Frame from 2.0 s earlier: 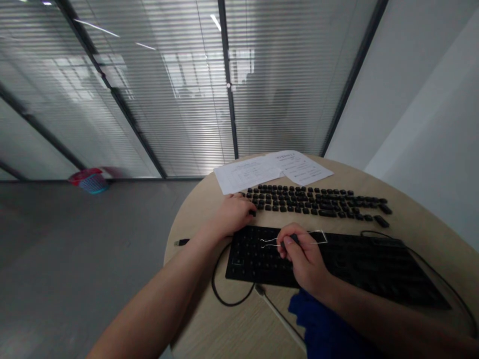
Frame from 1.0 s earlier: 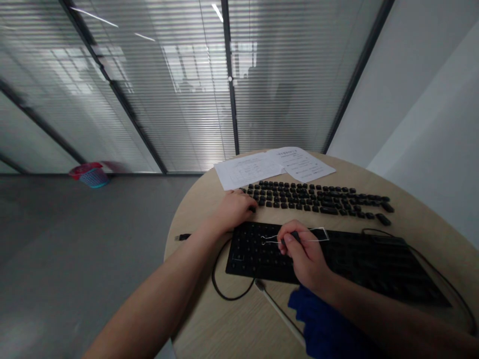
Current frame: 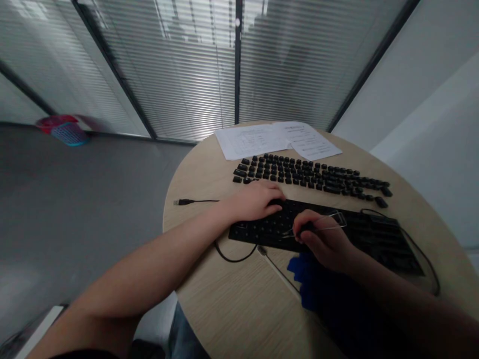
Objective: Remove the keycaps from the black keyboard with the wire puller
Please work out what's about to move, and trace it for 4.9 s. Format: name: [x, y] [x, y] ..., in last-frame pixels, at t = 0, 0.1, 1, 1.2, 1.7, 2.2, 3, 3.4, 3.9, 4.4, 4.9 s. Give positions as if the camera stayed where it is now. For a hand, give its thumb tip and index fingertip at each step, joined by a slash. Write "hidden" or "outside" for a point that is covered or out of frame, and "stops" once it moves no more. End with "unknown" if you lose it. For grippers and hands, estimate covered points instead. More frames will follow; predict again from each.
wire keycap puller: [308, 226] [306, 227] [305, 236] [304, 234] [307, 237] [313, 236] [315, 236] [327, 225] [333, 218] [330, 214] [342, 203]
long black spacebar keycap: hidden hidden hidden hidden hidden hidden hidden [289, 226] [293, 216] [284, 208] [284, 194]
left hand: [279, 207]/[284, 204] [281, 210]/[287, 203] [282, 210]/[289, 203] [282, 209]/[289, 203] [282, 210]/[288, 202] [281, 210]/[287, 201] [282, 209]/[288, 201] [281, 210]/[288, 201] [283, 194]/[288, 196] [283, 210]/[286, 209] [265, 187]/[264, 184]
right hand: [299, 230]/[295, 236] [291, 230]/[293, 237] [288, 241]/[294, 244] [288, 239]/[295, 243] [290, 244]/[298, 247] [297, 242]/[302, 244] [300, 240]/[303, 243] [320, 228]/[313, 230] [318, 218]/[315, 222] [313, 211]/[313, 217] [331, 198]/[325, 206]

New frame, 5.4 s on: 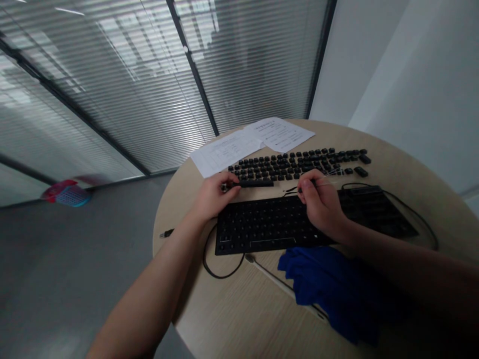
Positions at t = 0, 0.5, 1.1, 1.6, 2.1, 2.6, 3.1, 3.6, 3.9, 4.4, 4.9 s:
wire keycap puller: [310, 183] [311, 183] [309, 185] [309, 185] [318, 180] [356, 190] [331, 205] [360, 185] [355, 187] [327, 213] [320, 215]
long black spacebar keycap: [253, 183] [261, 190] [260, 190] stops
left hand: [239, 188]/[238, 185] [246, 193]/[246, 189] [246, 193]/[248, 191] [244, 191]/[247, 188] [275, 232]/[280, 213] [254, 241]/[269, 210] [271, 221]/[275, 198] [271, 226]/[280, 209] [267, 223]/[279, 210] [266, 216]/[274, 205] [271, 220]/[277, 207]
right hand: [302, 179]/[298, 189] [301, 179]/[298, 190] [299, 181]/[297, 191] [299, 181]/[297, 191] [313, 168]/[311, 181] [342, 187]/[337, 196] [324, 208]/[317, 210] [362, 177]/[345, 188] [342, 182]/[339, 187] [318, 216]/[315, 219] [308, 222]/[310, 227]

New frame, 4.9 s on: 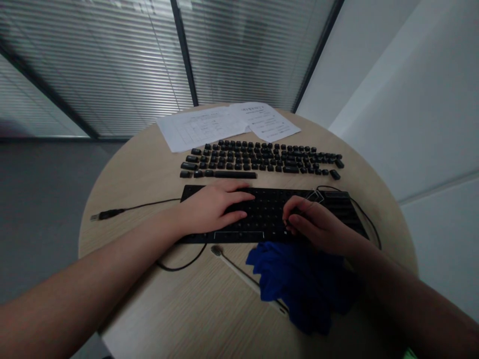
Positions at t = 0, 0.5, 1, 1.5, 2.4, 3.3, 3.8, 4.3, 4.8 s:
wire keycap puller: [298, 212] [293, 226] [300, 220] [298, 213] [315, 208] [287, 234] [290, 236] [289, 237] [308, 220]
small black keycap: hidden hidden hidden hidden [283, 220] [249, 229] [249, 226] [248, 220] [252, 209]
left hand: [245, 212]/[254, 199] [245, 214]/[255, 199] [245, 214]/[255, 199] [245, 214]/[255, 199] [246, 215]/[256, 200] [250, 238]/[260, 233] [250, 237]/[256, 229] [246, 226]/[251, 219] [248, 216]/[258, 205]
right hand: [285, 218]/[285, 223] [278, 232]/[282, 234] [286, 226]/[286, 228] [283, 220]/[285, 226] [310, 210]/[305, 214] [282, 240]/[275, 244] [282, 245]/[274, 248] [285, 245]/[273, 248] [296, 218]/[278, 210]

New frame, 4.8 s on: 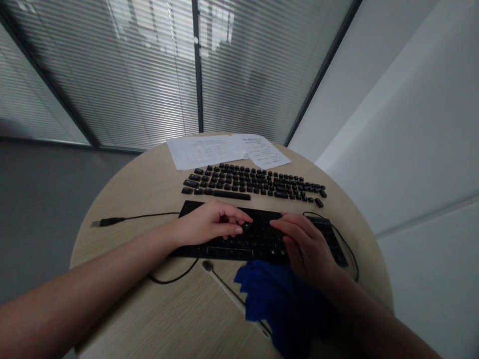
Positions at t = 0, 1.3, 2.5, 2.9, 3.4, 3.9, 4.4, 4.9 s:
wire keycap puller: [293, 238] hidden [330, 219] [303, 235] [301, 237] [299, 239] [296, 235] [291, 251]
small black keycap: [246, 226] [261, 197] stops
left hand: [242, 232]/[252, 224] [232, 201]/[228, 215] [221, 212]/[227, 221] [257, 235]/[265, 219] [255, 244]/[265, 227] [258, 250]/[267, 225] stops
right hand: [284, 236]/[269, 228] [264, 201]/[264, 200] [335, 195]/[314, 212] [293, 237]/[290, 242] [285, 242]/[286, 245] [284, 244]/[287, 248] [280, 240]/[283, 246] [277, 256]/[281, 258]

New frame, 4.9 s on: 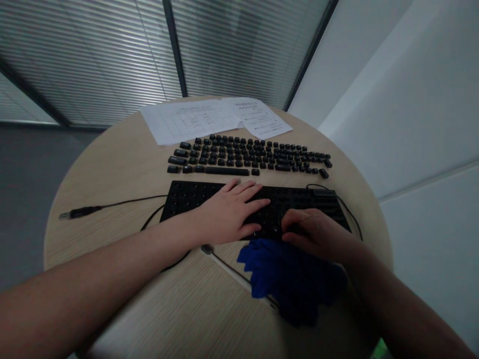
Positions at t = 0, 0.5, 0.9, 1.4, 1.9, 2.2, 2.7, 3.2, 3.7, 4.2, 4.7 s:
wire keycap puller: [296, 228] [326, 212] [310, 221] [302, 226] [290, 222] [289, 217] [292, 219] [296, 199] [305, 202] [316, 206] [330, 210]
small black keycap: hidden [289, 220] [276, 206] [267, 210] [265, 195] [257, 191] [266, 197] [280, 191] [264, 174] stops
left hand: [259, 228]/[268, 202] [258, 230]/[267, 202] [267, 215]/[275, 201] [266, 220]/[269, 214] [268, 203]/[260, 197] [263, 199]/[253, 194] [272, 206]/[260, 197] [256, 205]/[254, 207] [244, 207]/[244, 205] [244, 207]/[244, 206] [247, 208]/[248, 202]
right hand: [280, 235]/[284, 236] [311, 207]/[307, 219] [305, 225]/[298, 227] [310, 235]/[289, 235] [285, 230]/[278, 226] [285, 218]/[279, 220] [285, 209]/[275, 198] [280, 195]/[277, 190] [267, 178]/[265, 174] [276, 170]/[274, 166] [327, 196]/[317, 215]

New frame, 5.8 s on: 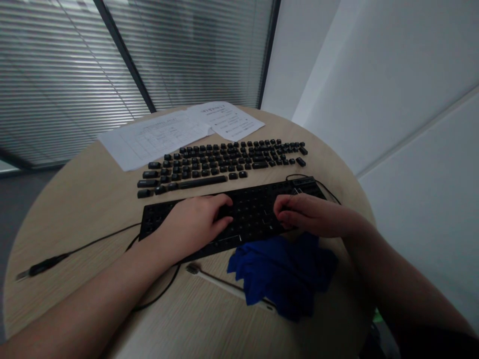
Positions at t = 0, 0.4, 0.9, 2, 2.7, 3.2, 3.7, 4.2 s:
wire keycap puller: [287, 208] [289, 216] [294, 214] [338, 200] [273, 220] [264, 230] [281, 203] [273, 221]
small black keycap: hidden hidden hidden [298, 225] [244, 204] [236, 206] [228, 196] [246, 213]
left hand: [229, 217]/[230, 206] [230, 219]/[230, 206] [236, 233]/[230, 205] [238, 234]/[233, 209] [244, 210]/[239, 217] [240, 208]/[233, 217] [232, 201]/[223, 211] [249, 219]/[242, 225]
right hand: [276, 218]/[281, 224] [277, 233]/[284, 235] [282, 229]/[288, 232] [328, 211]/[316, 217] [264, 230]/[263, 228] [255, 244]/[257, 239] [269, 206]/[269, 211] [262, 219]/[253, 212]

